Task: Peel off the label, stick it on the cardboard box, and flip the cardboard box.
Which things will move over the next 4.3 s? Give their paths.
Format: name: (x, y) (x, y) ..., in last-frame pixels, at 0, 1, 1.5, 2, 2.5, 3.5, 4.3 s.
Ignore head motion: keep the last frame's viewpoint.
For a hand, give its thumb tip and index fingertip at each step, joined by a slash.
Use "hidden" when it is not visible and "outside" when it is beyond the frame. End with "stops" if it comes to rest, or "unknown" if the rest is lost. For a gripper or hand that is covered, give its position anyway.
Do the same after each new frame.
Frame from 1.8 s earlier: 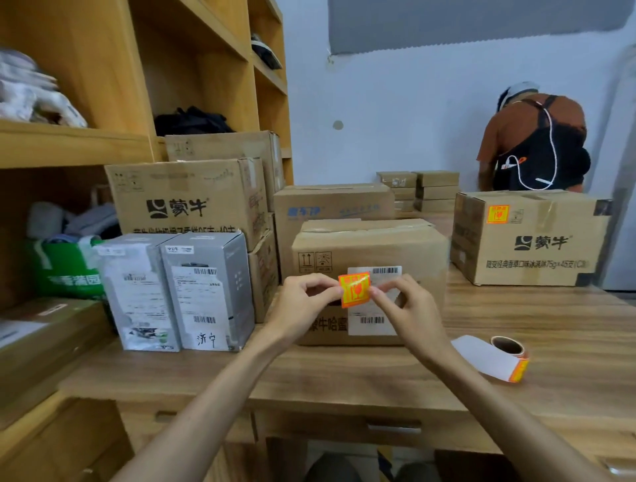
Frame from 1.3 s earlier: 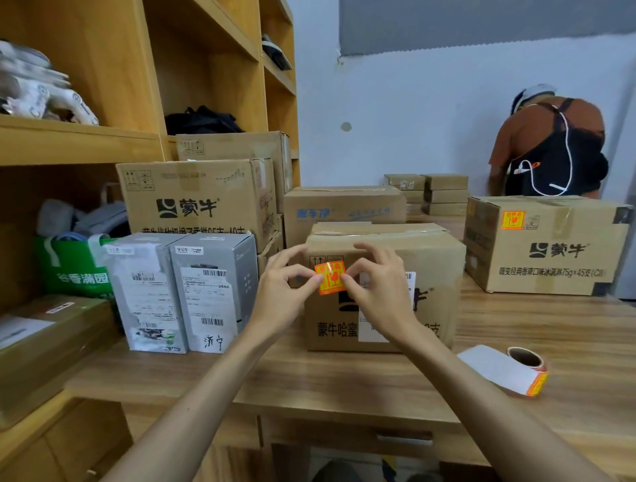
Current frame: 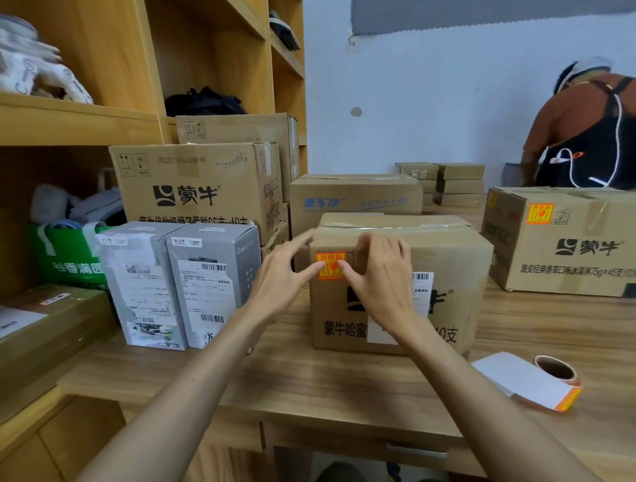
Mengniu cardboard box with white shipping label: (399, 285) (409, 285) (407, 284) (424, 292) (395, 305) (390, 289) (384, 289)
roll of orange labels with white backing: (555, 381) (555, 381) (555, 381) (555, 381) (555, 381) (555, 381) (574, 390)
orange fragile sticker: (331, 265) (345, 271) (346, 268) (388, 287) (433, 293) hidden hidden
left hand: (323, 262)/(314, 228) (338, 273)/(328, 250) (341, 281)/(327, 247) (343, 295)/(368, 258) (338, 277)/(344, 233) (366, 277)/(370, 239) (551, 390)/(555, 380)
right hand: (343, 259)/(362, 250) (356, 273)/(373, 248) (355, 278)/(372, 246) (357, 288)/(389, 267) (408, 306)/(409, 261) (463, 288)/(461, 254) (587, 409)/(574, 389)

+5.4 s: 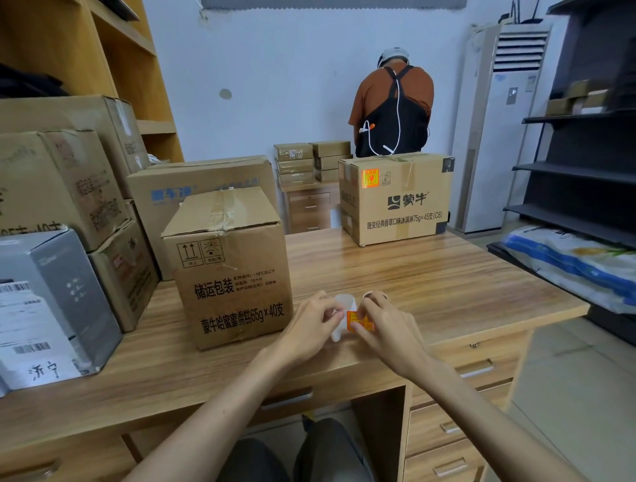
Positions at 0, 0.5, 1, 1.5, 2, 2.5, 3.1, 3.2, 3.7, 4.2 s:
roll of orange labels with white backing: (372, 309) (370, 306) (369, 302) (369, 303) (368, 306) (335, 315) stops
orange fragile sticker: (359, 321) (361, 321) (361, 315) (388, 318) (381, 291) (351, 299) (291, 264) (281, 265) (213, 276) (188, 257)
left hand: (342, 309)/(347, 316) (350, 312)/(355, 322) (344, 310)/(348, 314) (342, 307)/(345, 314) (343, 294)/(342, 296) (335, 267)/(334, 278) (278, 262)/(280, 263) (266, 265)/(267, 266) (195, 273)/(198, 273) (170, 255)/(174, 258)
right hand: (351, 323)/(363, 318) (353, 316)/(363, 320) (372, 318)/(383, 325) (403, 320)/(410, 324) (395, 297)/(404, 302) (347, 290)/(355, 295) (313, 264)/(317, 277) (300, 262)/(302, 269) (232, 278)/(235, 281) (206, 258)/(209, 261)

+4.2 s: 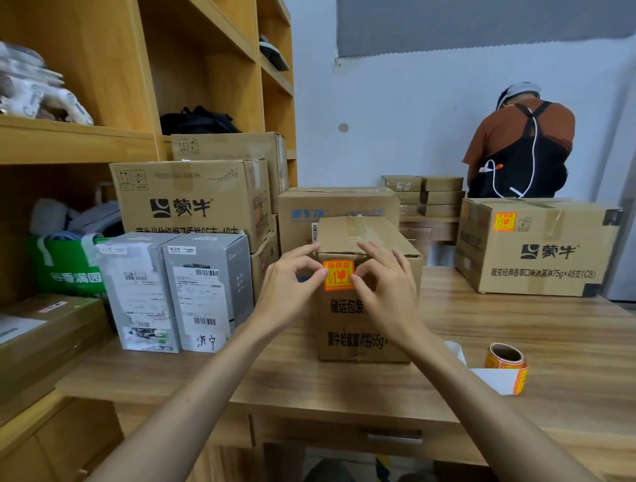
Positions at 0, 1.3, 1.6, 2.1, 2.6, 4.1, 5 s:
left hand: (325, 269)/(327, 272) (326, 268)/(317, 274) (329, 269)/(320, 237) (327, 259)/(324, 248) (323, 262)/(326, 250) (346, 283)/(348, 242) (307, 288)/(287, 263)
right hand: (352, 277)/(355, 281) (350, 275)/(356, 278) (347, 269)/(360, 264) (338, 261)/(354, 253) (347, 259)/(355, 255) (390, 281)/(388, 256) (418, 298)/(437, 275)

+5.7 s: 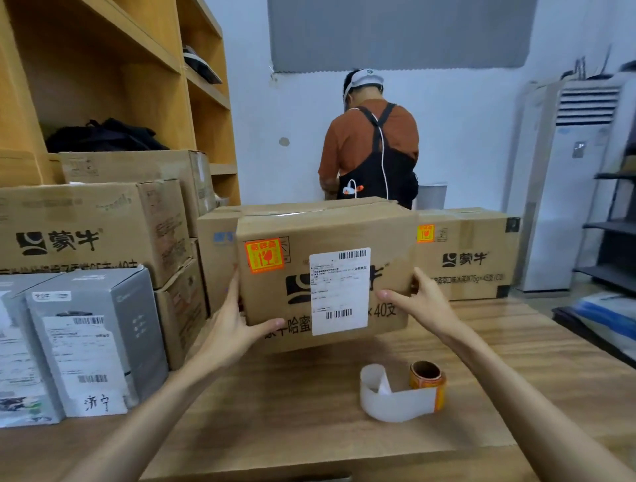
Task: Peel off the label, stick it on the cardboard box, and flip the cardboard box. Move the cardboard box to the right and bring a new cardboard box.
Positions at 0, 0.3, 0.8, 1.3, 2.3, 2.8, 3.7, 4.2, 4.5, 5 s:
Mengniu cardboard box with white shipping label: (327, 273) (401, 222) (458, 169) (464, 170) (457, 174) stops
cardboard box with blue and red print: (221, 248) (221, 248) (221, 248) (221, 248) (221, 248) (260, 226) (275, 257) (286, 301) (283, 309) (282, 311)
orange fragile sticker: (264, 254) (342, 191) (410, 140) (428, 141) (429, 147) stops
left hand: (288, 320)/(250, 265) (367, 256)/(325, 207) (430, 192)/(394, 161) (439, 188)/(412, 158) (332, 203)/(325, 191) (234, 226)/(224, 207) (237, 235)/(233, 216) (228, 251)/(219, 232) (217, 260)/(209, 241) (235, 253)/(233, 229)
right hand: (380, 293)/(391, 271) (453, 236)/(471, 219) (502, 181)/(516, 171) (501, 180)/(508, 174) (403, 201)/(410, 196) (308, 220)/(318, 207) (336, 230)/(347, 211) (353, 249)/(366, 225) (351, 257)/(364, 229) (366, 270)/(371, 221)

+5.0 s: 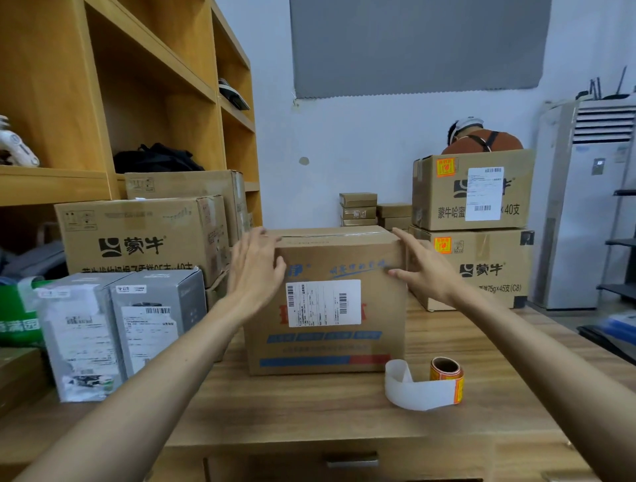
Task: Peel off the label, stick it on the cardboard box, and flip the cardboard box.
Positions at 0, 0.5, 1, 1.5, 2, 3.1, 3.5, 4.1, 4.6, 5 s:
orange fragile sticker: hidden hidden (446, 389) (424, 389) (425, 391) (420, 390) (442, 397) (457, 370) (401, 341) (359, 305)
left hand: (279, 256)/(277, 236) (431, 362)/(424, 347) (417, 381)/(426, 380) (406, 377)/(405, 385) (408, 379)/(412, 386) (413, 386)/(420, 387) (409, 383)/(415, 383) (412, 378)/(410, 365) (385, 314)/(385, 325) (352, 302)/(357, 308)
right hand: (391, 273)/(394, 231) (453, 359)/(451, 352) (458, 389)/(443, 372) (439, 382)/(442, 382) (420, 397)/(431, 400) (428, 395)/(432, 399) (458, 400)/(459, 404) (477, 378)/(480, 385) (397, 335)/(407, 343) (370, 319)/(380, 327)

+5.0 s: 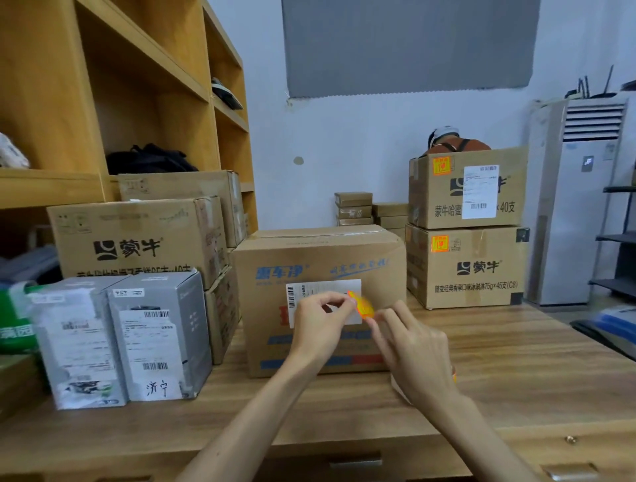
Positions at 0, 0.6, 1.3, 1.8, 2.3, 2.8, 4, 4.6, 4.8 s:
orange fragile sticker: (362, 305) (306, 292) (259, 271) (273, 270) stops
left hand: (354, 301)/(360, 308) (291, 289)/(292, 291) (249, 269)/(250, 272) (262, 265)/(265, 269) (262, 264)/(262, 271) (264, 263)/(255, 237) (267, 273)/(258, 248) (272, 276)/(258, 241) (269, 287)/(254, 237)
right hand: (373, 318)/(383, 327) (317, 289)/(321, 294) (269, 268)/(272, 272) (285, 266)/(290, 272) (285, 265)/(291, 269) (282, 258)/(298, 244) (283, 270)/(298, 250) (289, 273)/(301, 248) (332, 267)/(338, 233)

